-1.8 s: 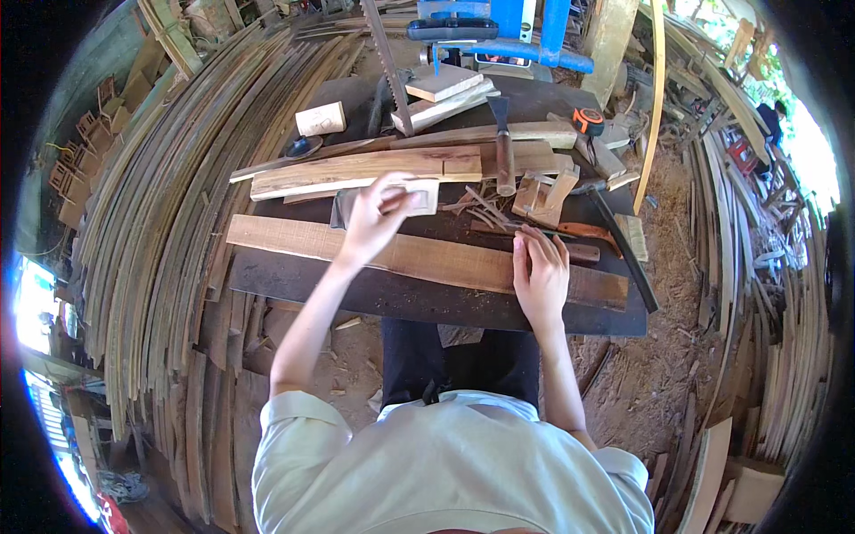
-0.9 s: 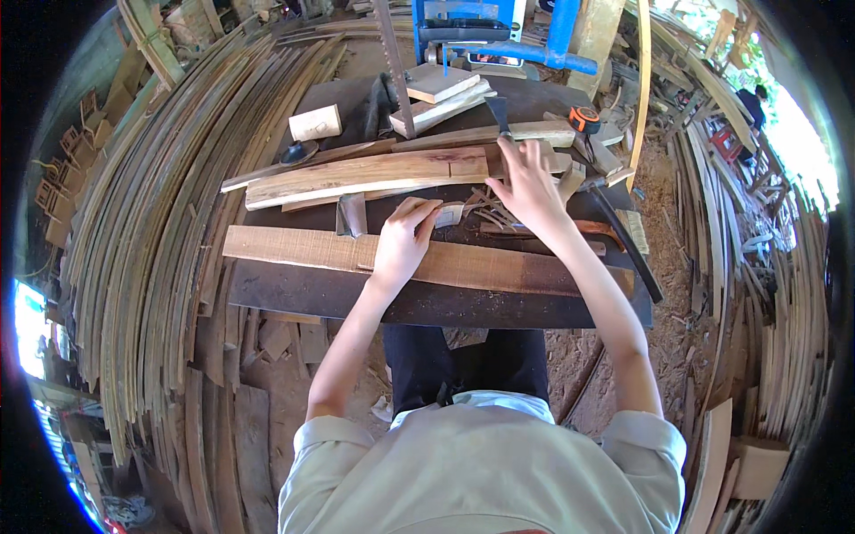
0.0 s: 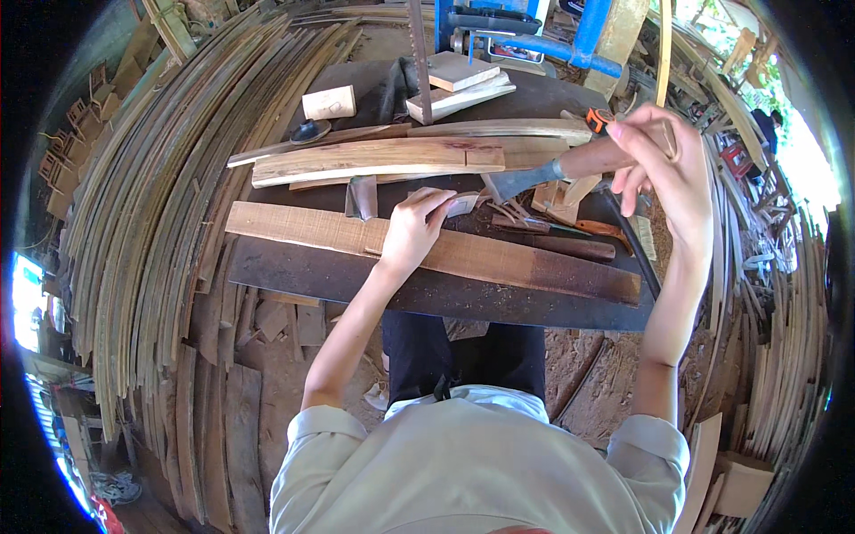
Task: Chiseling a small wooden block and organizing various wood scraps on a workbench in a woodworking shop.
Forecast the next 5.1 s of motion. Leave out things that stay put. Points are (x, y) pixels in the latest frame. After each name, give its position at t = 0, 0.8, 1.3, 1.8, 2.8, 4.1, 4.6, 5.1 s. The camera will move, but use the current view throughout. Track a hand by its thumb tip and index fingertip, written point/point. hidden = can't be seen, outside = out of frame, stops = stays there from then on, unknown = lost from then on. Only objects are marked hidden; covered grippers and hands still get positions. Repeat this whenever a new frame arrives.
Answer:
small square wooden block: (462, 204) (457, 205) (462, 203) (460, 204) (469, 205) (466, 202) (465, 204) (478, 213)
wide chisel with wooden handle: (577, 163) (509, 129) (510, 122) (505, 126) (519, 117) (508, 119) (504, 116) (499, 113)
left hand: (451, 203)/(451, 193) (454, 207)/(455, 195) (453, 205)/(454, 193) (456, 206)/(456, 197) (458, 206)/(457, 198) (455, 202)/(460, 194) (453, 199)/(453, 191) (514, 166)/(510, 162)
right hand: (617, 125)/(619, 141) (485, 65)/(529, 82) (474, 64)/(499, 96) (479, 63)/(506, 91) (472, 61)/(496, 76) (460, 68)/(477, 85) (464, 64)/(485, 84) (461, 62)/(485, 83)

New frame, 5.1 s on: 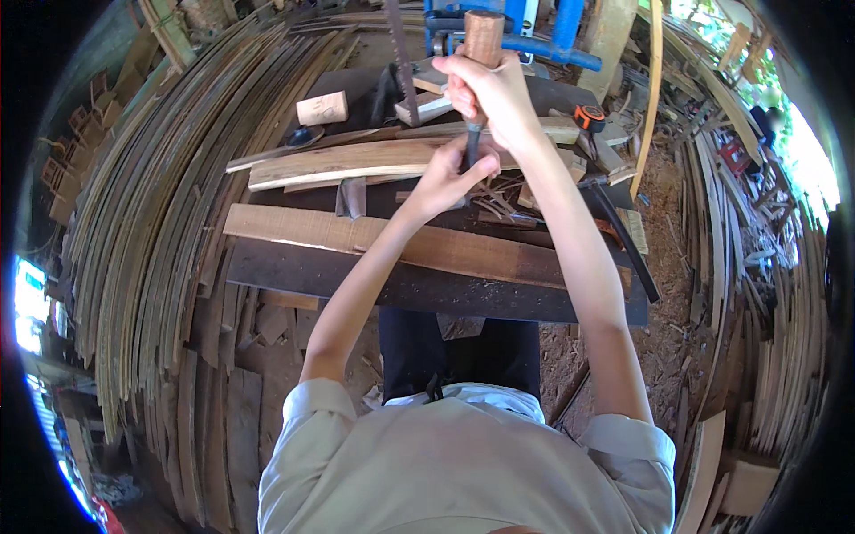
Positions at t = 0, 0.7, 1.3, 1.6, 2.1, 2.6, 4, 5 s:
small square wooden block: (457, 203) (457, 203) (456, 199) (458, 187) (445, 298) (473, 285) stops
wide chisel with wooden handle: (477, 109) (530, 119) (631, 167) (648, 224) (592, 295) (585, 259) (537, 234) (529, 231)
left hand: (495, 161)/(493, 158) (472, 178)/(475, 175) (452, 202)/(454, 194) (457, 185)/(459, 178) (436, 309)/(431, 294) (474, 309)/(462, 282) (476, 314)/(465, 285) (478, 315)/(465, 285)
right hand: (436, 63)/(461, 81) (486, 75)/(502, 87) (684, 94)/(684, 141) (656, 187)/(662, 216) (610, 263)/(615, 291) (591, 216)/(588, 230) (529, 184)/(546, 213) (515, 184)/(537, 209)

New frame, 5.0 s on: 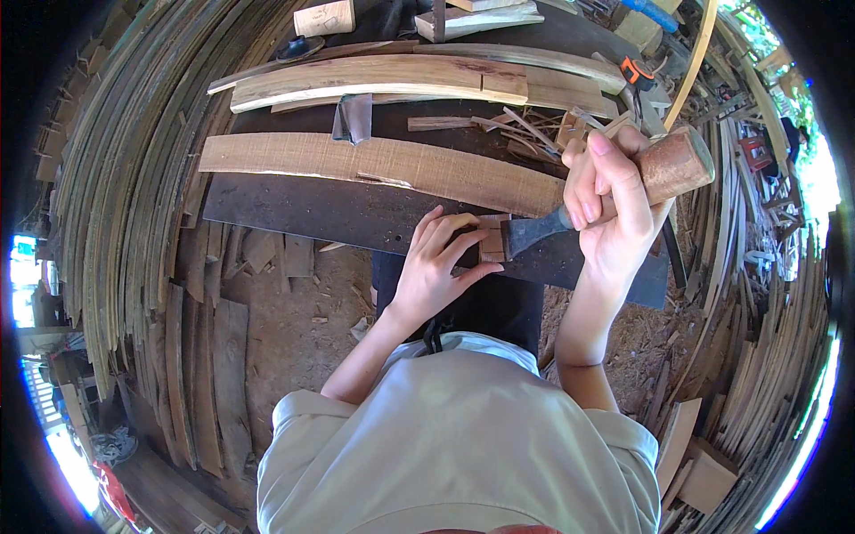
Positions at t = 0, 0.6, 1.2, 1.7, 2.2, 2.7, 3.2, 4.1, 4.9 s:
wide chisel with wooden handle: (597, 202) (595, 198) (546, 175) (534, 172) (512, 171) (511, 157) (534, 171) (545, 175) (546, 172)
hammer with black handle: (672, 248) (672, 248) (672, 248) (672, 248) (668, 176) (655, 191) (702, 231) hidden (820, 191)
left hand: (492, 269)/(482, 234) (499, 178)/(523, 184) (503, 189)/(518, 209) (503, 170)/(530, 212) (497, 164)/(511, 207) (503, 163)/(508, 208) (502, 168)/(529, 211) (508, 169)/(528, 215) (510, 164)/(524, 217)
right hand: (592, 137)/(609, 175) (568, 137)/(575, 166) (530, 143)/(548, 162) (637, 157)/(641, 124) (635, 162)/(647, 148) (617, 144)/(627, 146) (684, 136)/(673, 160) (741, 130)/(695, 108) (750, 126)/(700, 137)

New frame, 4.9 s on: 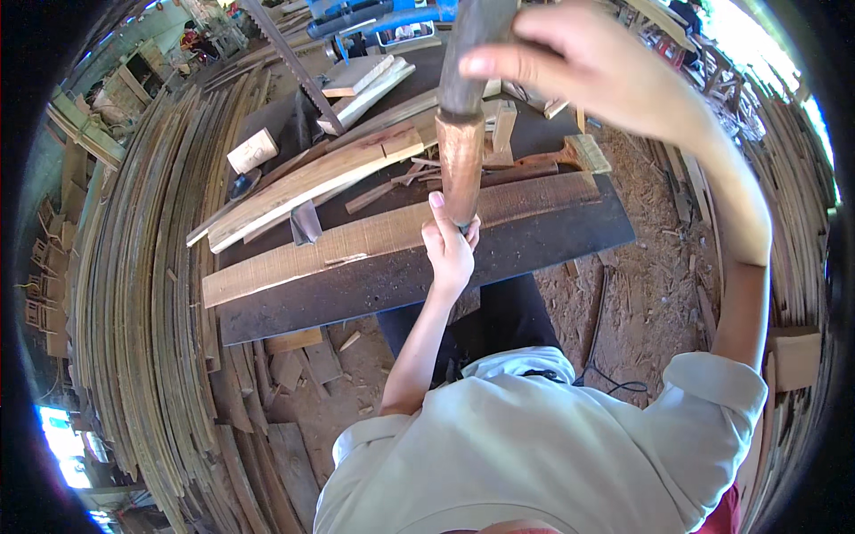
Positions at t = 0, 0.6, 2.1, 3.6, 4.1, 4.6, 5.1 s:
wide chisel with wooden handle: (461, 190) (449, 181) (424, 191) (424, 190) (426, 181) (415, 182) (409, 186)
hammer with black handle: (497, 47) (505, 37) (584, 169) stops
left hand: (428, 198)/(466, 233) (427, 198)/(469, 224) (430, 202)/(451, 230) (464, 206)/(475, 226) (462, 204)/(476, 222) (458, 204)/(472, 224) (454, 204)/(466, 232)
right hand: (482, 59)/(501, 90) (494, 51)/(512, 59) (478, 161)/(469, 73) (764, 253)/(736, 130) (620, 250)/(636, 148) (533, 233)/(526, 126) (510, 214)/(501, 118)

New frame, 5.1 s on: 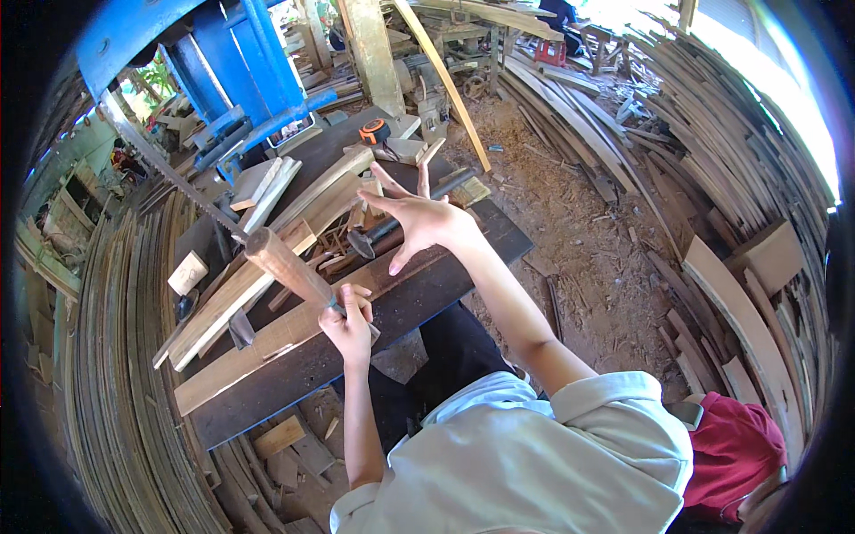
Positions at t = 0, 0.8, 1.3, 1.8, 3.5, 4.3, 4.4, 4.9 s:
wide chisel with wooden handle: (302, 280) (296, 269) (326, 267) (391, 309) (535, 267) (356, 274) (358, 279) (473, 325)
left hand: (343, 283)/(363, 303) (348, 286)/(362, 301) (362, 336)/(330, 314) (379, 348)/(341, 329) (371, 349)/(344, 335) (369, 350)/(344, 335) (372, 351)/(346, 335) (377, 343)/(355, 329)
right hand: (399, 273)/(365, 192) (284, 322)/(257, 213) (281, 235)/(283, 230) (390, 275)/(416, 281) (529, 236)/(541, 165) (334, 295)/(325, 251) (336, 297)/(324, 245) (508, 285)/(524, 304)

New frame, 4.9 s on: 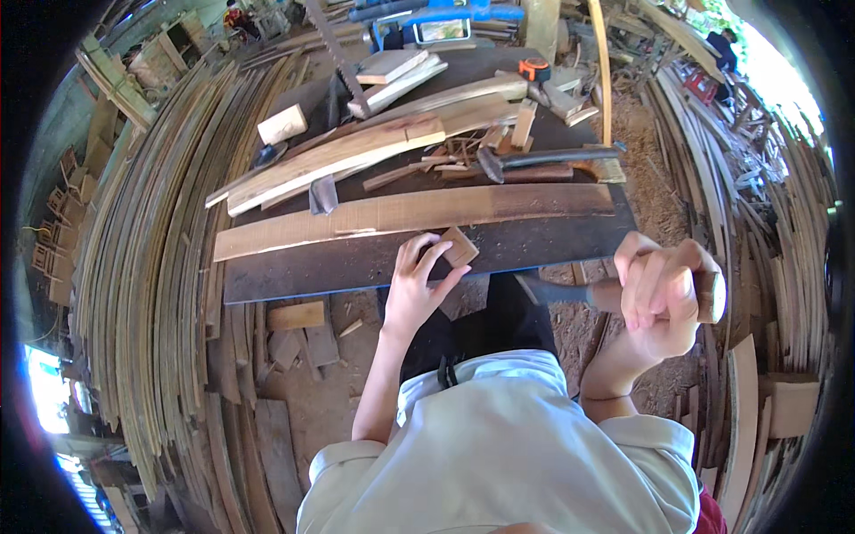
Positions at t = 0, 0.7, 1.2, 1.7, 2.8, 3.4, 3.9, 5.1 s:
small square wooden block: (458, 247) (461, 247) (456, 244) (451, 239) (446, 231) stops
wide chisel with wooden handle: (617, 296) (543, 260) (550, 267) (553, 332) (549, 250) (482, 136) (458, 132) (494, 151)
left hand: (461, 268)/(448, 244) (466, 272)/(453, 251) (457, 263)/(445, 248) (438, 251)/(435, 244) (437, 233)/(437, 224) (432, 235)/(430, 225) stops
right hand: (676, 274)/(666, 300) (605, 254)/(601, 268) (565, 235)/(579, 272) (528, 329)/(542, 351) (593, 217)/(604, 256) (428, 52)/(446, 94) (402, 63)/(414, 66) (442, 89)/(454, 102)

